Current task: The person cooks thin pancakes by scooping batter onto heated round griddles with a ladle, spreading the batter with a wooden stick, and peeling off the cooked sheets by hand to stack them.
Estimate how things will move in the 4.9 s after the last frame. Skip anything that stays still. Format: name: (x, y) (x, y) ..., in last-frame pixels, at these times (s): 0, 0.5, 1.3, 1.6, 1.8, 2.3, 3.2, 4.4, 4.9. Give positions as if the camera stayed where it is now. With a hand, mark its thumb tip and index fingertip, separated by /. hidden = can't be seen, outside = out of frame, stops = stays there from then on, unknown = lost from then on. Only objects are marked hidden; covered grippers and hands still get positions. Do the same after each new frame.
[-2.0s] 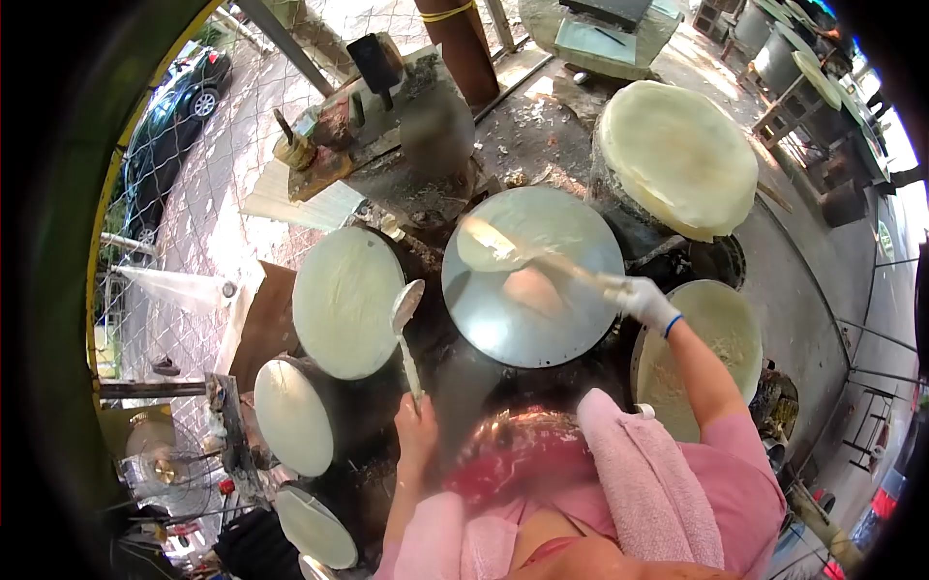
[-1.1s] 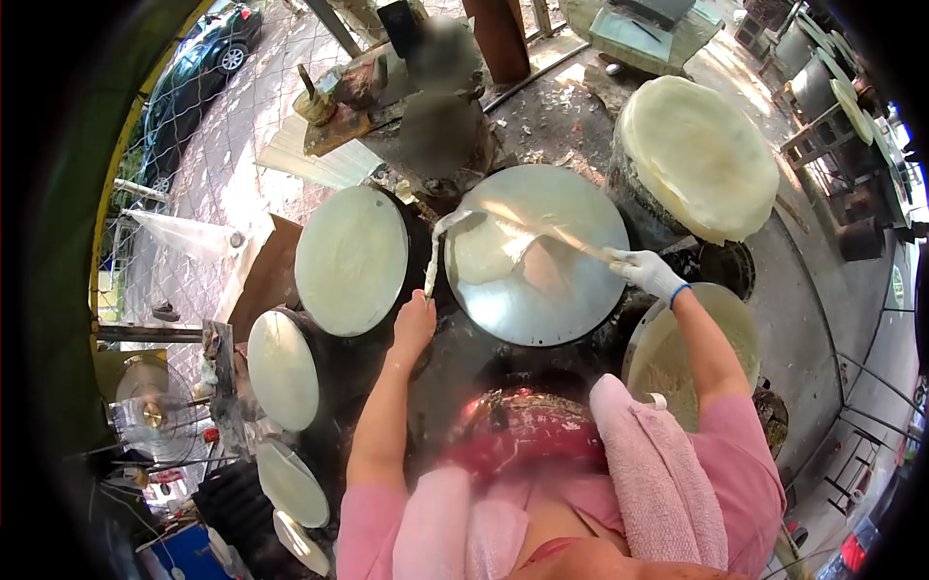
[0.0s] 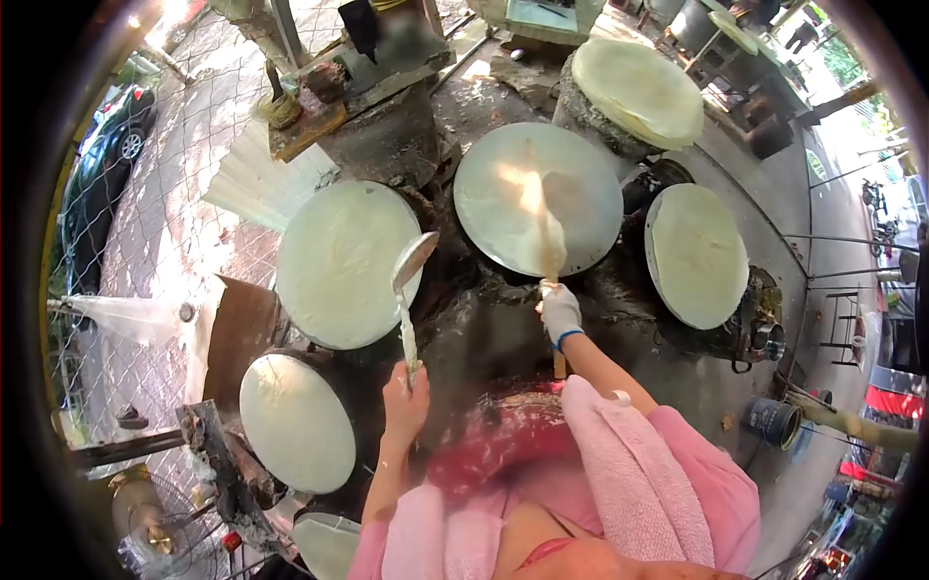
metal ladle: (404, 307) (449, 310) (500, 290) (498, 296) (517, 279) (550, 240) (518, 230) (661, 233) (642, 205)
long wooden stick: (546, 239) (594, 230) (600, 180) (581, 130) (635, 183) (617, 221) (577, 272) (763, 233) (791, 189)
thin round pancake: (698, 255) (698, 255) (698, 255) (698, 255) (698, 255) (698, 255) (698, 255) (694, 258) (736, 238)
left hand: (422, 370)/(421, 370) (476, 367)/(474, 374) (528, 345)/(526, 351) (526, 352)/(524, 359) (542, 335)/(538, 344) (570, 295)/(568, 303) (522, 237)/(523, 248) (638, 259)/(662, 267) (623, 231)/(644, 239)
right hand: (543, 284)/(543, 290) (604, 269)/(602, 286) (627, 223)/(637, 207) (605, 179)/(610, 162) (641, 250)/(644, 234) (648, 269)/(635, 263) (579, 307)/(576, 294) (747, 280)/(765, 272) (785, 228)/(787, 213)

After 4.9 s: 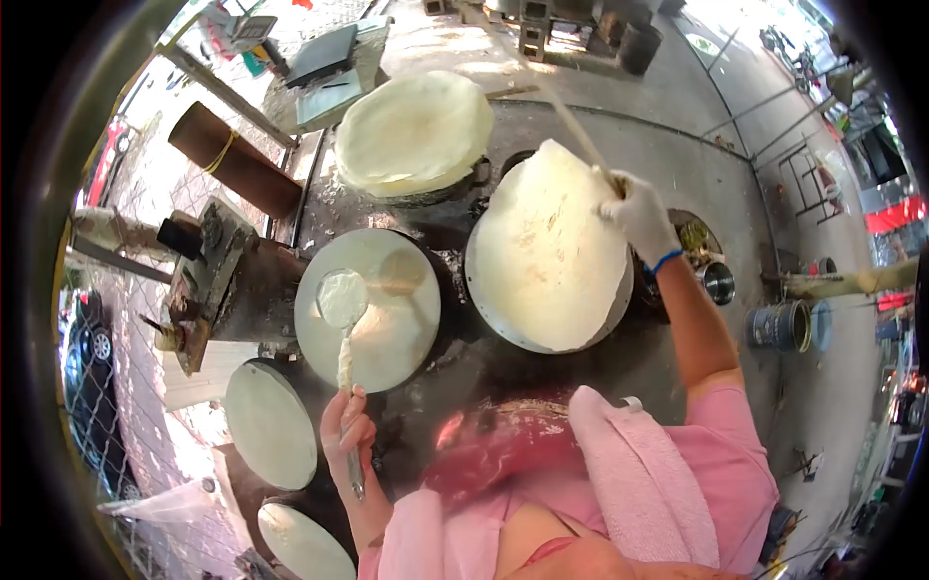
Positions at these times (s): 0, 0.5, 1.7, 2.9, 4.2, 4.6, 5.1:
metal ladle: (345, 352) (290, 359) (583, 238) (449, 343) (506, 395) (492, 357) (560, 378)
long wooden stick: (584, 142) (314, 133) (625, 217) (592, 236) (564, 278) (576, 285) (597, 308)
thin round pancake: (549, 249) (396, 82) (414, 133) stops
left hand: (334, 394)/(355, 389) (292, 388)/(308, 390) (596, 271)/(590, 280) (481, 373)/(481, 381) (549, 409)/(554, 415) (524, 377)/(522, 386) (581, 419)/(572, 424)
right hand: (597, 203)/(596, 177) (366, 104)/(348, 94) (655, 287)/(663, 266) (618, 292)/(620, 280) (627, 270)/(612, 268) (638, 262)/(621, 258) (662, 287)/(643, 281)

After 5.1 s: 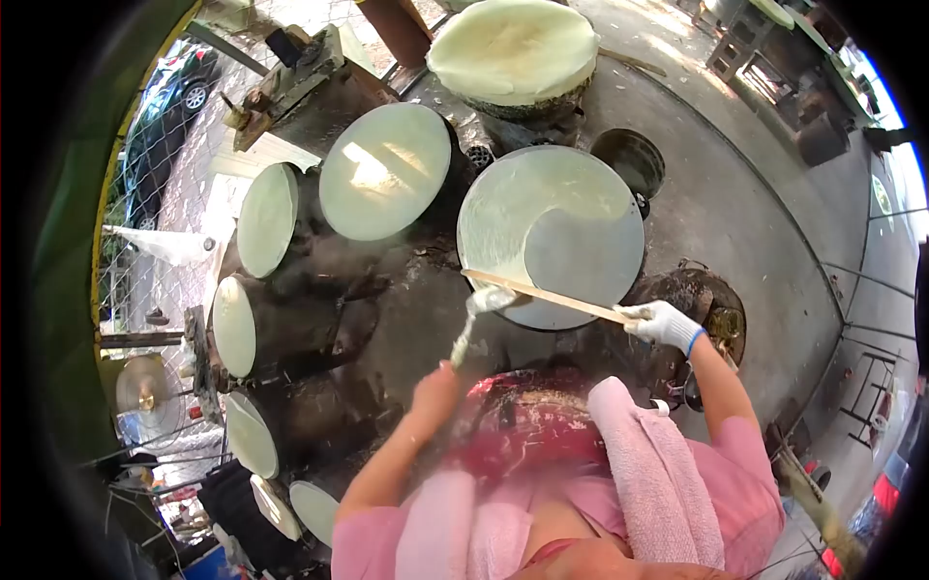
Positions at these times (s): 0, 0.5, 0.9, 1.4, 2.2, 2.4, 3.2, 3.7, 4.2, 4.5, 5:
metal ladle: (469, 328) (382, 313) (397, 343) (497, 321) (537, 297) (529, 305) (505, 312) (499, 312) (484, 318) (489, 313) (507, 323)
long wooden stick: (552, 297) (482, 275) (498, 284) (589, 278) (614, 197) (646, 229) (590, 275) (595, 298) (595, 323) (601, 330) (542, 344)
left hand: (455, 375)/(446, 372) (390, 368)/(389, 366) (400, 397)/(399, 396) (498, 382)/(495, 384) (544, 351)/(541, 352) (540, 345)/(539, 352) (520, 340)/(517, 351) (515, 335)/(511, 345) (498, 330)/(498, 340) (503, 327)/(501, 335) (521, 327)/(521, 330)
right hand: (628, 331)/(619, 312) (488, 319)/(485, 323) (519, 350)/(529, 357) (610, 340)/(616, 347) (634, 229)/(642, 206) (649, 311)/(656, 290) (619, 337)/(623, 318) (657, 340)/(653, 318) (602, 377)/(619, 354) (594, 397)/(607, 379) (558, 397)/(556, 381)

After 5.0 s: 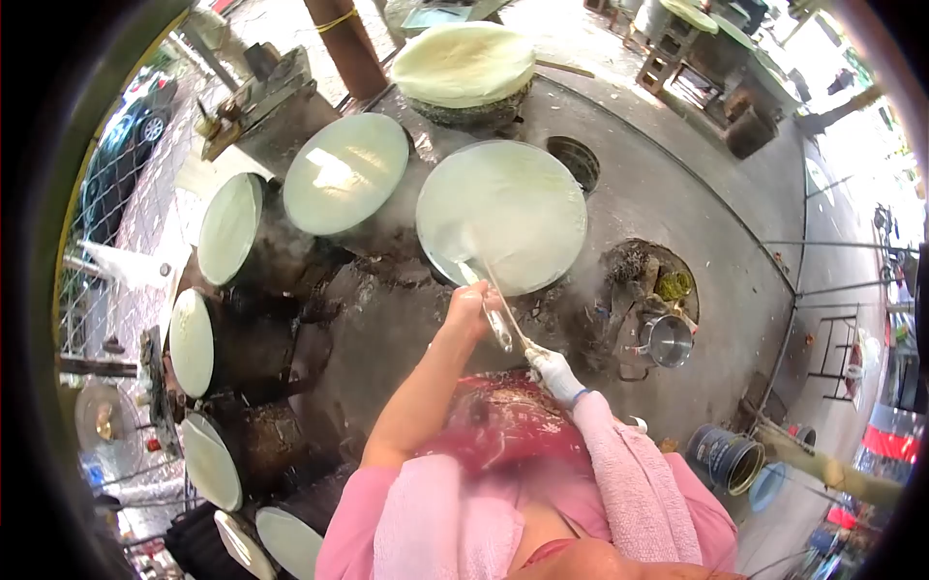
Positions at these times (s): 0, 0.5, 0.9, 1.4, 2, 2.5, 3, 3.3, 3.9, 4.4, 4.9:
metal ladle: (472, 278) (375, 311) (245, 435) (228, 471) (177, 416) (188, 438) (249, 529) (271, 558) (249, 555) (248, 555) outside
long wooden stick: (505, 304) (472, 308) (340, 326) (211, 224) (219, 168) (124, 253) (106, 452) (130, 464) (164, 432) (164, 443) (157, 546)
thin round pancake: (229, 228) (229, 228) (229, 228) (229, 228) (230, 232) (177, 266) (160, 426) (198, 485) (216, 461) (222, 459) (194, 500)
left hand: (485, 281)/(485, 284) (371, 347)/(388, 347) (255, 452)/(265, 450) (237, 483)/(239, 476) (180, 428)/(183, 419) (196, 449)/(193, 436) (255, 531)/(251, 522) (276, 557)/(270, 549) (253, 556)/(247, 546) (253, 555)/(245, 546) outside
right hand: (529, 353)/(524, 342) (531, 347)/(533, 323) (397, 363)/(399, 342) (246, 243)/(253, 238) (237, 190)/(243, 180) (154, 255)/(151, 247) (120, 448)/(119, 448) (150, 462)/(150, 460) (177, 432)/(174, 419) (181, 438)/(180, 434) (161, 525)/(159, 521)

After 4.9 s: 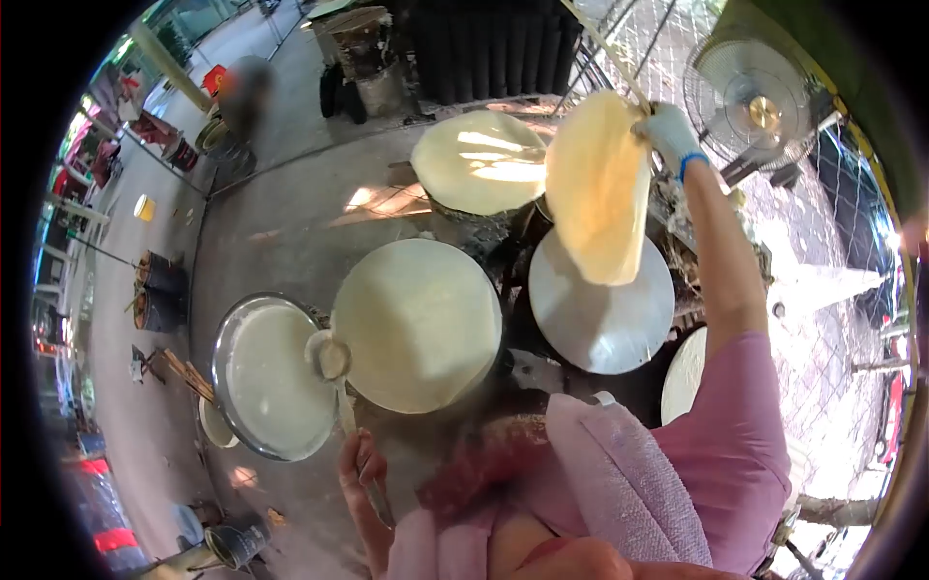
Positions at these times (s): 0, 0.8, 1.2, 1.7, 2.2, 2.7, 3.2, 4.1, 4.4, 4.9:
metal ladle: (345, 410) (314, 462) (294, 424) (299, 376) (309, 449) (162, 440) (271, 431) (634, 283) (584, 239) (518, 275)
long wooden stick: (613, 58) (422, 196) (373, 251) (376, 383) (357, 476) (367, 421) (537, 430) (673, 328) (673, 311) (651, 296)
thin round pancake: (598, 188) (481, 157) stops
left hand: (347, 436)/(363, 433) (325, 486)/(338, 482) (308, 451)/(308, 445) (297, 395)/(295, 403) (309, 455)/(314, 458) (165, 452)/(177, 454) (268, 450)/(287, 464) (636, 306)/(627, 305) (586, 288)/(579, 277) (517, 318)/(510, 326)
right hand: (635, 126)/(639, 121) (467, 188)/(464, 180) (442, 301)/(437, 270) (401, 459)/(421, 440) (390, 523)/(397, 509) (415, 512)/(420, 490) (520, 508)/(538, 490) (657, 385)/(669, 374) (668, 365)/(667, 364) (653, 354)/(645, 353)

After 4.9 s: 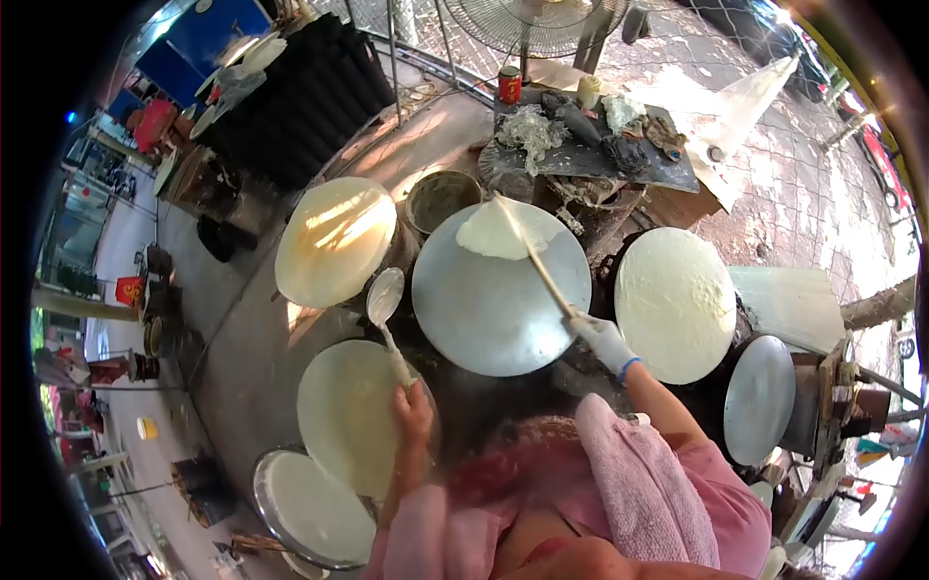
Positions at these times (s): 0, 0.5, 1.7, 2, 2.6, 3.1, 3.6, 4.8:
metal ladle: (392, 345) (400, 381) (424, 422) (405, 380) (460, 384) (377, 393) (375, 435) (424, 443)
long wooden stick: (539, 265) (511, 268) (506, 289) (501, 292) (529, 322) (448, 353) (463, 351) (547, 229)
left hand: (415, 382)/(415, 391) (428, 409)/(434, 417) (453, 442)/(456, 450) (432, 407)/(432, 418) (463, 430)/(455, 432) (405, 443)/(405, 448) (404, 473)/(408, 480) (458, 475)/(459, 478)
right hand: (574, 323)/(570, 323) (567, 308)/(563, 309) (575, 283)/(566, 286) (570, 281)/(559, 281) (604, 314)/(590, 309) (460, 382)/(463, 385) (507, 402)/(520, 405) (576, 253)/(592, 231)

